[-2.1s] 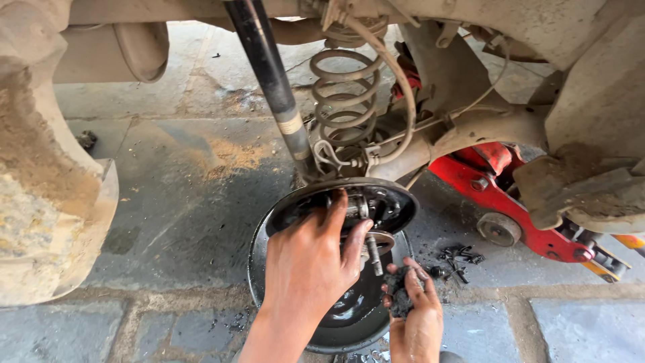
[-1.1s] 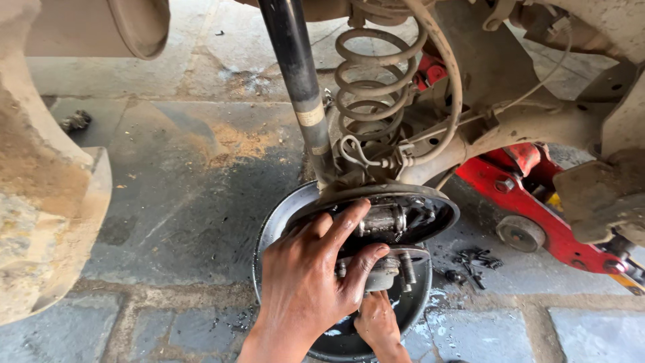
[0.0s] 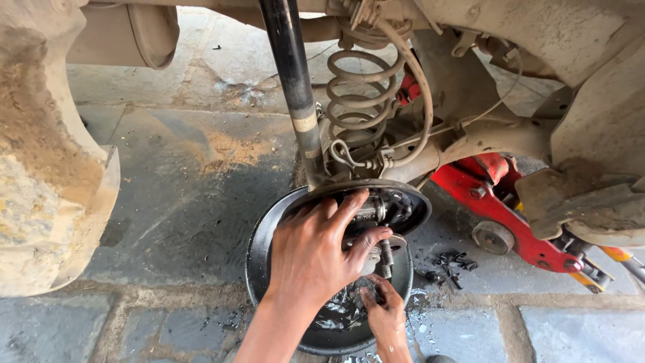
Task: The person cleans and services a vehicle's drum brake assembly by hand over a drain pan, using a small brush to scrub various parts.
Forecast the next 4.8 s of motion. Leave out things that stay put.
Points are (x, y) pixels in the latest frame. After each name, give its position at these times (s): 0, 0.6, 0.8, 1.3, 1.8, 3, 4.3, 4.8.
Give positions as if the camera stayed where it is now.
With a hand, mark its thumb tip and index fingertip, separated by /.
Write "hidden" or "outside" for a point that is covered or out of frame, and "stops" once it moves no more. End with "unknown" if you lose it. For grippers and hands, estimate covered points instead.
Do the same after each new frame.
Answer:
dark greasy scrubbing wad: (369, 289) (403, 221) (392, 212) (363, 210) (370, 217) (347, 300) (379, 226) (360, 232)
left hand: (386, 234)/(361, 189) (346, 235)/(333, 203) (338, 233)/(328, 216) (325, 231)/(325, 220) (325, 232)/(328, 226) (316, 257)/(325, 258) (326, 281)/(323, 283) (324, 273)/(323, 279)
right hand: (363, 291)/(367, 277) (387, 233)/(405, 213) (376, 207)/(393, 194) (352, 206)/(370, 200) (351, 208)/(368, 202) (355, 312)/(348, 298) (402, 248)/(384, 218) (377, 245)/(359, 220)

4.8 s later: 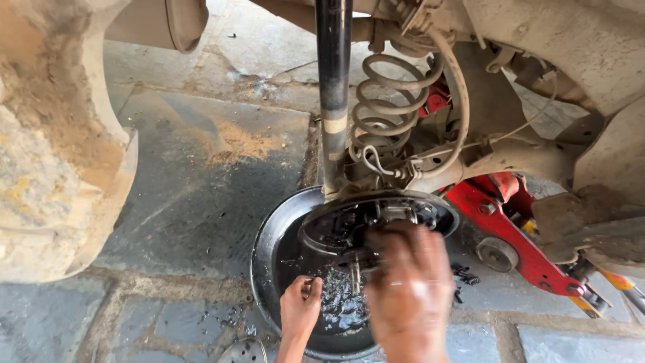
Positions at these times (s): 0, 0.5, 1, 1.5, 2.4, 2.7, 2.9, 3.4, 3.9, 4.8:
dark greasy scrubbing wad: (377, 245) (418, 260) (406, 261) (323, 258) hidden hidden hidden (331, 234) (349, 220) (343, 221)
steel wheel hub with studs: (363, 264) (373, 270) (367, 265) (374, 261) (382, 261) stops
left hand: (319, 280)/(316, 287) (304, 260)/(332, 268) (311, 257)/(340, 263) (330, 287)/(336, 287) (329, 307)/(328, 274) (315, 299)/(314, 269) (312, 306)/(312, 285) (326, 244)/(327, 225) (341, 231)/(352, 220) (334, 229)/(340, 217)
right hand: (392, 259)/(377, 232) (422, 270)/(407, 245) (411, 265)/(387, 236) (331, 291)/(321, 276) (363, 333)/(368, 319) (366, 336)/(367, 328) (364, 333)/(366, 325) (348, 319)/(348, 315) (348, 325)/(349, 319) (346, 329)/(347, 322)

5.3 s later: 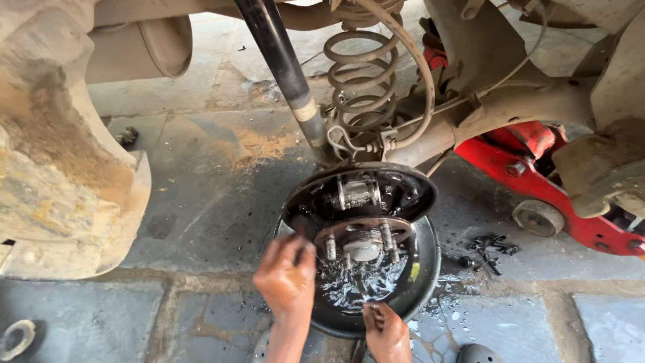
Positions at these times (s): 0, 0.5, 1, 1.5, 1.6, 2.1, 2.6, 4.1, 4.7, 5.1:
dark greasy scrubbing wad: (326, 238) (332, 257) (337, 270) (342, 242) (334, 240) (363, 243) (370, 251) (404, 298) (351, 262) (339, 256)
steel wheel hub with studs: (363, 240) (363, 240) (363, 240) (363, 240) (363, 240) (363, 240) (363, 240) (363, 240) (348, 250) (385, 239)
left hand: (309, 247)/(305, 239) (293, 264)/(295, 258) (288, 260)/(293, 258) (294, 227)/(302, 220) (294, 228)/(301, 222) (303, 235)/(310, 230) (307, 234)/(313, 222) (323, 241)/(320, 221) (320, 245)/(316, 234) (347, 249)/(353, 251)
right hand: (365, 310)/(366, 305) (370, 288)/(372, 275) (349, 274)/(352, 264) (337, 242)/(343, 236) (327, 240)/(333, 233) (365, 252)/(367, 248) (372, 250)/(377, 250) (400, 299)/(402, 285) (368, 270)/(339, 235) (366, 285)/(343, 266)

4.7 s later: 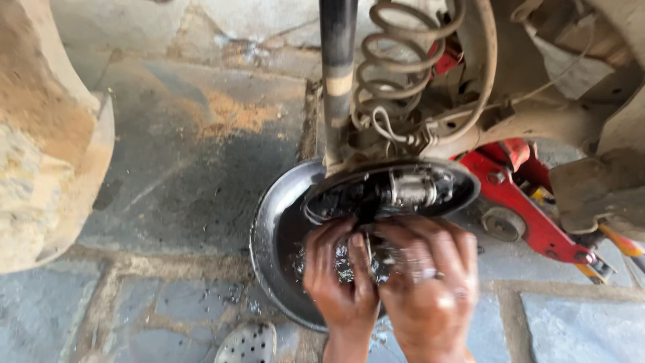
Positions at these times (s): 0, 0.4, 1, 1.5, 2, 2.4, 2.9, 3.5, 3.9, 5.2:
dark greasy scrubbing wad: (395, 254) (359, 246) (377, 274) (401, 264) (366, 293) (407, 275) (490, 239) (409, 169) (422, 185) (435, 214)
steel wheel hub with studs: (370, 240) (384, 231) (382, 239) (381, 237) (377, 229) (382, 243) (392, 239) (395, 241) (389, 236) (372, 252)
left hand: (347, 232)/(341, 220) (350, 239)/(353, 241) (369, 262)/(371, 264) (372, 265)/(373, 262) (347, 250)/(350, 239) (323, 236)/(338, 231) (333, 225)/(353, 233) (336, 218)/(355, 222) (335, 215)/(347, 231) (321, 234)/(330, 227)
right hand: (409, 264)/(388, 224) (387, 278)/(369, 257) (351, 289)/(354, 276) (391, 261)/(396, 245) (361, 295)/(362, 282) (323, 289)/(325, 281) (498, 233)/(490, 213) (396, 168)/(374, 151) (433, 195)/(398, 170) (437, 225)/(444, 195)

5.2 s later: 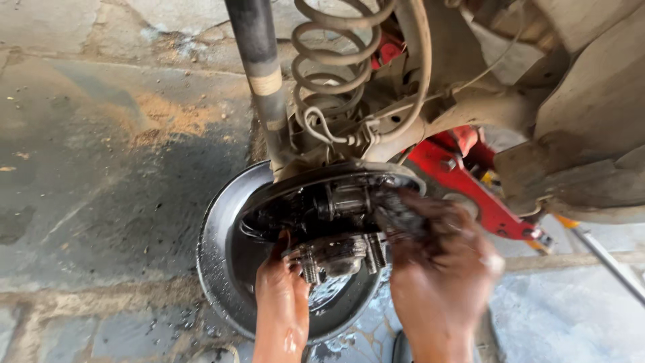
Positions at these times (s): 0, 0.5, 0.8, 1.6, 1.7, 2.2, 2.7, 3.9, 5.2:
dark greasy scrubbing wad: (399, 214) (410, 218) (377, 193) (387, 228) (369, 240) (338, 225) (348, 223) hidden (356, 240)
steel wheel hub with studs: (339, 254) (340, 248) (337, 245) (328, 244) (324, 244) (280, 249) (272, 259) (274, 258) (296, 254)
thin curved black strip: hidden hidden hidden hidden hidden hidden (349, 251) (320, 236) (403, 285)
left hand: (283, 238)/(295, 229) (289, 244)/(294, 235) (278, 244)/(287, 233) (285, 242)/(284, 240) (281, 243)/(284, 243) (251, 243)/(268, 238) (284, 280)/(284, 268) (311, 280)/(306, 280) (322, 273)/(319, 270)
right hand: (402, 226)/(407, 193) (417, 226)/(412, 191) (399, 199)/(395, 183) (382, 231)/(395, 211) (357, 249)/(366, 233) (335, 241)/(343, 228) (342, 248)/(355, 232) (327, 275)/(311, 264) (344, 239)/(359, 225)

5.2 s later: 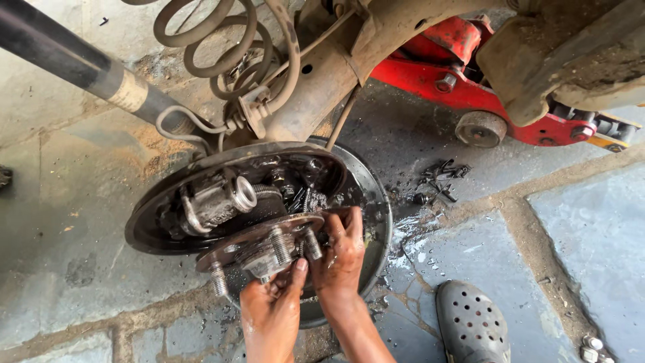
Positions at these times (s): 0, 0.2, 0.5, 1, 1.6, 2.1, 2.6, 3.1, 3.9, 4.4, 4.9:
dark greasy scrubbing wad: (321, 222) (327, 196) (324, 191) (341, 171) hidden hidden (349, 251) (326, 193) (340, 181) (288, 178) (285, 181)
steel wheel hub with studs: (264, 252) (260, 252) (265, 249) (271, 237) (274, 251) stops
left hand: (302, 263)/(303, 259) (303, 263)/(303, 265) (304, 266)/(304, 264) (309, 257)/(310, 261) (309, 267)/(308, 260) (309, 261)/(309, 258) (296, 250)/(303, 252) (318, 263)/(322, 263) (299, 270)/(303, 265) (300, 270)/(305, 269) (260, 262)/(267, 257)
right hand: (309, 224)/(318, 205) (323, 204)/(333, 183) (315, 219)/(326, 192) (341, 181)/(350, 159) (308, 248)/(312, 237) (329, 258)/(322, 235) (350, 247)/(347, 238) (330, 209)/(305, 180) (340, 199)/(331, 170) (285, 195)/(293, 166) (267, 194)/(255, 174)

